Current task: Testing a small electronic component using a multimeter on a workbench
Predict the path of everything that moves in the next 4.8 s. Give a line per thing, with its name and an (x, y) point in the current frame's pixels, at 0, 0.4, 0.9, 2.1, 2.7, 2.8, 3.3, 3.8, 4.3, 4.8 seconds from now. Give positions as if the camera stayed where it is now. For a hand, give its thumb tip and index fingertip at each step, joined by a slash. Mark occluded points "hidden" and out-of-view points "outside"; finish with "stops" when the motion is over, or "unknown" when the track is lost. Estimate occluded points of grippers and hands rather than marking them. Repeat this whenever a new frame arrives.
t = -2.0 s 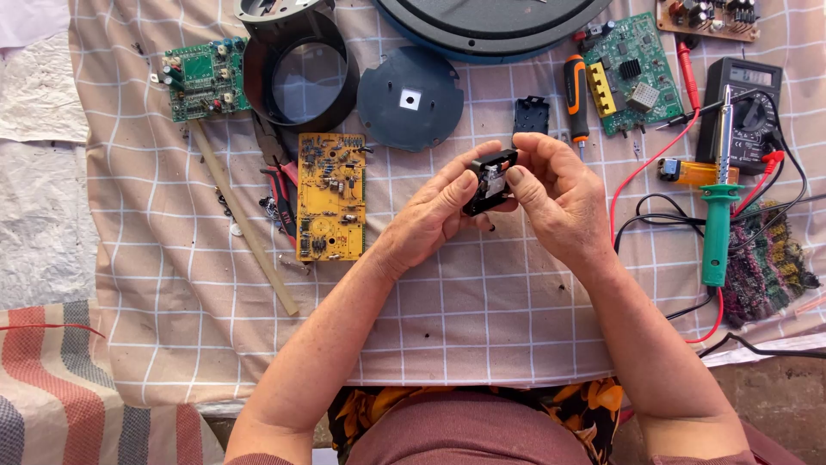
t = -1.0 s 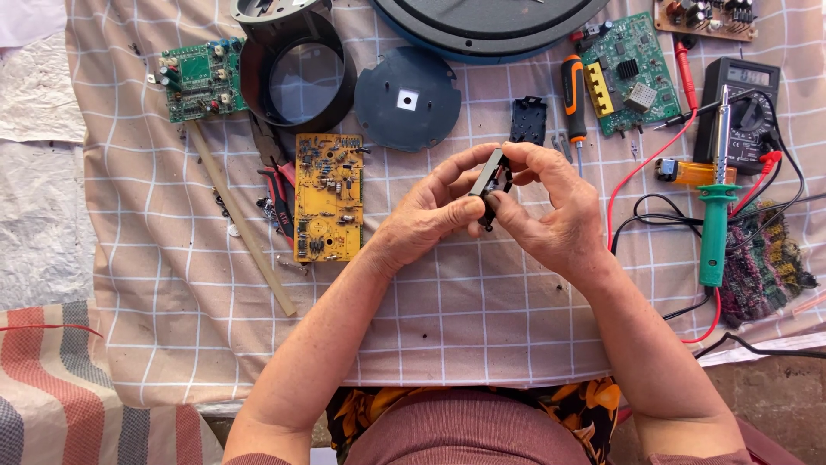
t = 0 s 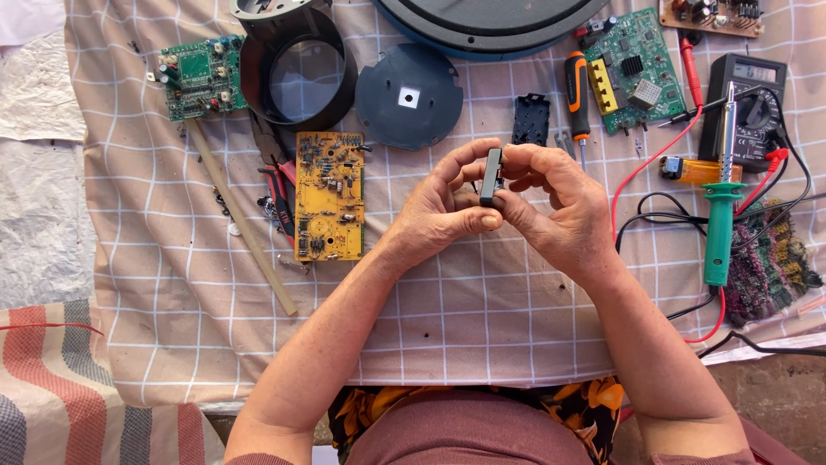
black square clock movement: (492, 178) (494, 181) (497, 185) (423, 135) (431, 143) (434, 144) stops
left hand: (503, 221)/(496, 142) (507, 225)/(500, 144) (507, 227)/(503, 148) (403, 135)/(412, 101) (412, 139)/(427, 108) (413, 137)/(429, 108) (414, 138)/(431, 109) stops
right hand: (484, 196)/(506, 151) (484, 197)/(504, 150) (496, 199)/(508, 155) (512, 170)/(513, 158) (470, 187)/(467, 154) (471, 184)/(468, 164) (472, 186)/(469, 170) (465, 188)/(467, 174) (476, 179)/(474, 174) (473, 183)/(472, 179)

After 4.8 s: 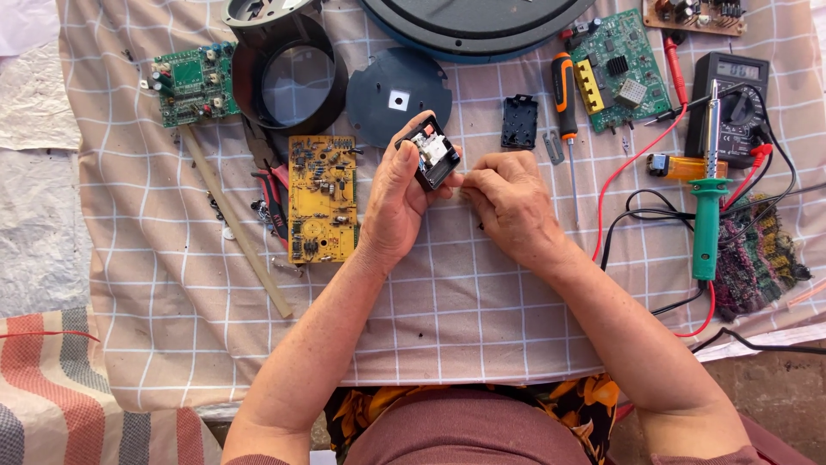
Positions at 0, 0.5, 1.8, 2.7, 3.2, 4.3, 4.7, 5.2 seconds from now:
right hand: (465, 186)/(464, 182) (486, 169)/(482, 167) (480, 187)/(476, 181) (481, 188)/(478, 183) (483, 194)/(477, 187) (486, 192)/(478, 184) (489, 185)/(483, 181) (505, 174)/(495, 168)

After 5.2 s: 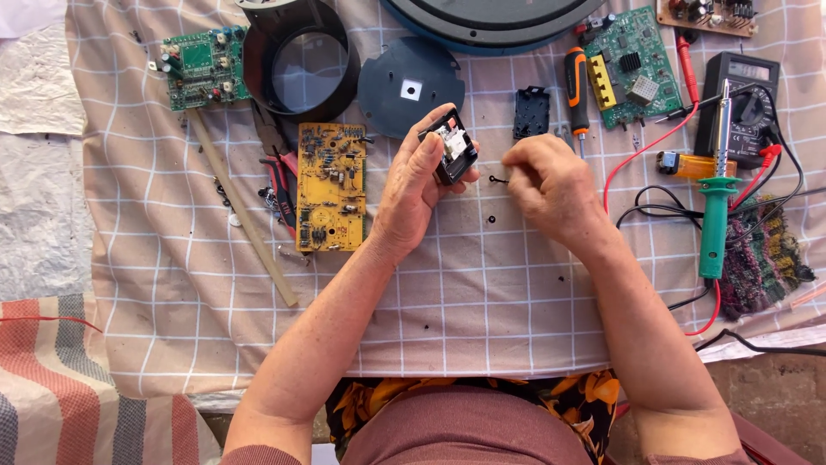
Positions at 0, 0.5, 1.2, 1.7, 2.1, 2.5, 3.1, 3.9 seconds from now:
black square clock movement: (449, 146) (449, 146) (449, 148) (453, 148) (453, 148) (464, 146) (475, 153) (483, 160)
thin black clock hand: (498, 180) hidden hidden (528, 148) (524, 147) (509, 155) hidden hidden
left hand: (432, 139)/(447, 109) (431, 140)/(448, 110) (433, 141)/(447, 111) (435, 139)/(462, 121) (450, 155)/(461, 132) (466, 155)/(466, 138) (486, 167)/(479, 140) (489, 177)/(485, 155)
right hand: (515, 167)/(506, 161) (497, 171)/(493, 168) (504, 173)/(497, 170) (541, 146)/(533, 143) (535, 149)/(528, 142) (518, 150)/(516, 142) (507, 159)/(504, 146) (497, 167)/(507, 154)

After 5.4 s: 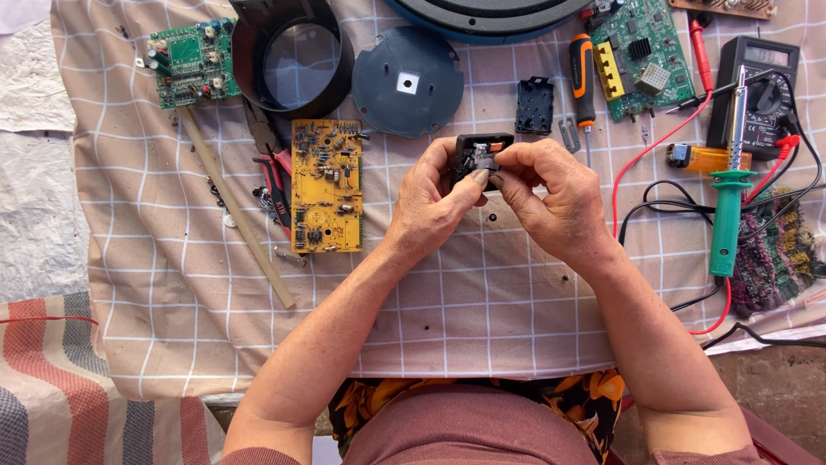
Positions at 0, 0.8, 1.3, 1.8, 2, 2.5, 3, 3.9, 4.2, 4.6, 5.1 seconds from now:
thin black clock hand: hidden hidden (515, 151) (507, 156) (506, 156) (502, 157) (493, 167) (490, 168) (489, 169) (487, 171) hidden
left hand: (488, 171)/(484, 149) (479, 167)/(477, 139) (473, 170)/(487, 141) (469, 159)/(475, 142) (470, 169)/(471, 136) (477, 167)/(458, 116) (477, 165)/(467, 133) (483, 169)/(473, 139) stops
right hand: (491, 171)/(495, 157) (540, 151)/(540, 143) (518, 157)/(520, 148) (513, 157)/(509, 153) (511, 158)/(511, 152) (510, 157)/(509, 151) (500, 165)/(504, 153) (498, 169)/(507, 156) (498, 168)/(506, 156) (494, 170)/(505, 157) (492, 179)/(508, 131)

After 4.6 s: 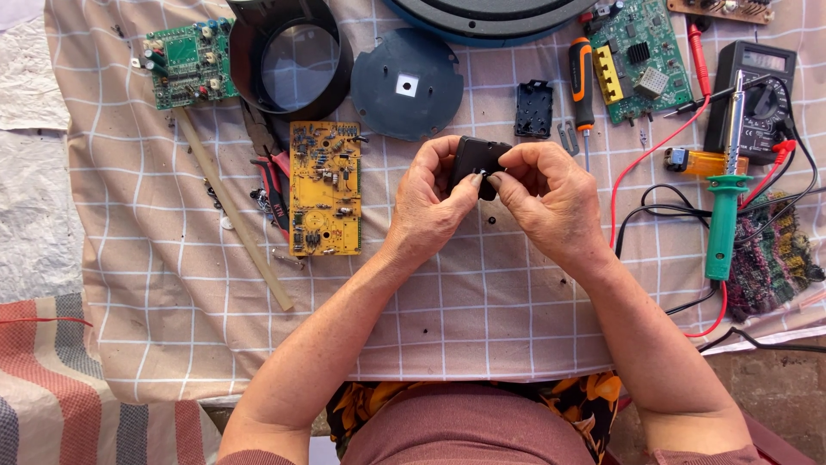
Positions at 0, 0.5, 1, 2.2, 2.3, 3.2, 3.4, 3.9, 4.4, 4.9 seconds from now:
left hand: (480, 176)/(470, 146) (481, 175)/(474, 146) (484, 177)/(477, 148) (482, 182)/(478, 152) (480, 184)/(477, 153) (482, 182)/(477, 151) (481, 181)/(477, 152) (480, 179)/(476, 152) (491, 181)/(478, 153) (497, 186)/(483, 157)
right hand: (493, 174)/(504, 161) (491, 183)/(508, 134) (491, 183)/(505, 141) (495, 184)/(502, 145) stops

